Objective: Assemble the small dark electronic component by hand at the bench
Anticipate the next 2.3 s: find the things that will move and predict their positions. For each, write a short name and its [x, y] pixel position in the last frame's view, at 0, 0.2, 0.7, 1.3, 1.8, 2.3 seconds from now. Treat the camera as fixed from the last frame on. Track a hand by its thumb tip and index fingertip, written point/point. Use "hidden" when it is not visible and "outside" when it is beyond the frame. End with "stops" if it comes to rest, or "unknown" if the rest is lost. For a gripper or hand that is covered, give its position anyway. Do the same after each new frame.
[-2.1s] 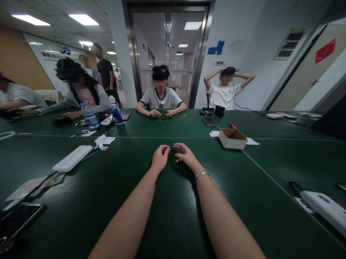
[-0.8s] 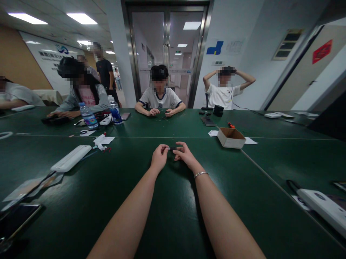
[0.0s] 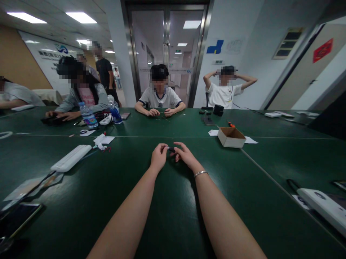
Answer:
left hand: [166, 147]/[167, 146] [166, 148]/[167, 147] [166, 147]/[168, 147] [166, 147]/[167, 148] [166, 145]/[165, 153] [172, 150]/[170, 152]
right hand: [173, 149]/[174, 143] [173, 150]/[176, 141] [174, 150]/[176, 142] [174, 151]/[174, 143] [174, 152]/[173, 143] [170, 157]/[170, 153]

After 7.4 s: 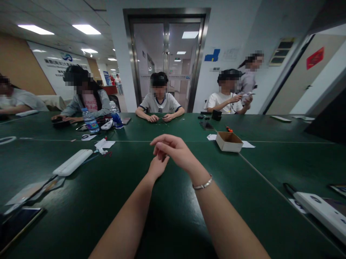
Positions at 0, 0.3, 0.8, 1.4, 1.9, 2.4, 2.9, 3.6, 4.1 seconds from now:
right hand: [158, 145]/[153, 146] [179, 151]/[177, 149] [172, 152]/[171, 151] [172, 152]/[172, 149] [171, 153]/[170, 150] [171, 154]/[170, 149] [170, 154]/[169, 151] stops

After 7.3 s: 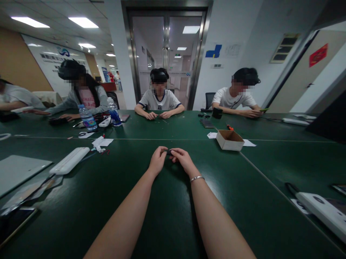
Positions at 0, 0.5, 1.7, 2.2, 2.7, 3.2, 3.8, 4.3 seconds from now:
right hand: [170, 152]/[169, 151] [170, 152]/[170, 151] [171, 151]/[170, 152] [170, 153]/[172, 146] stops

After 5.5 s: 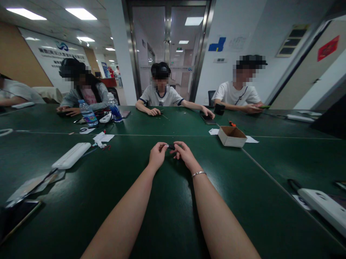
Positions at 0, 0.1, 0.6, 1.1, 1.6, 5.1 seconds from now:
small black electronic component with metal connector: [171, 147] [170, 146] [170, 147] [171, 147] [171, 147] [176, 157]
right hand: [173, 147]/[175, 143] [173, 148]/[175, 143] [173, 147]/[174, 143] [173, 147]/[173, 143] [173, 146]/[174, 143] [173, 160]/[171, 157]

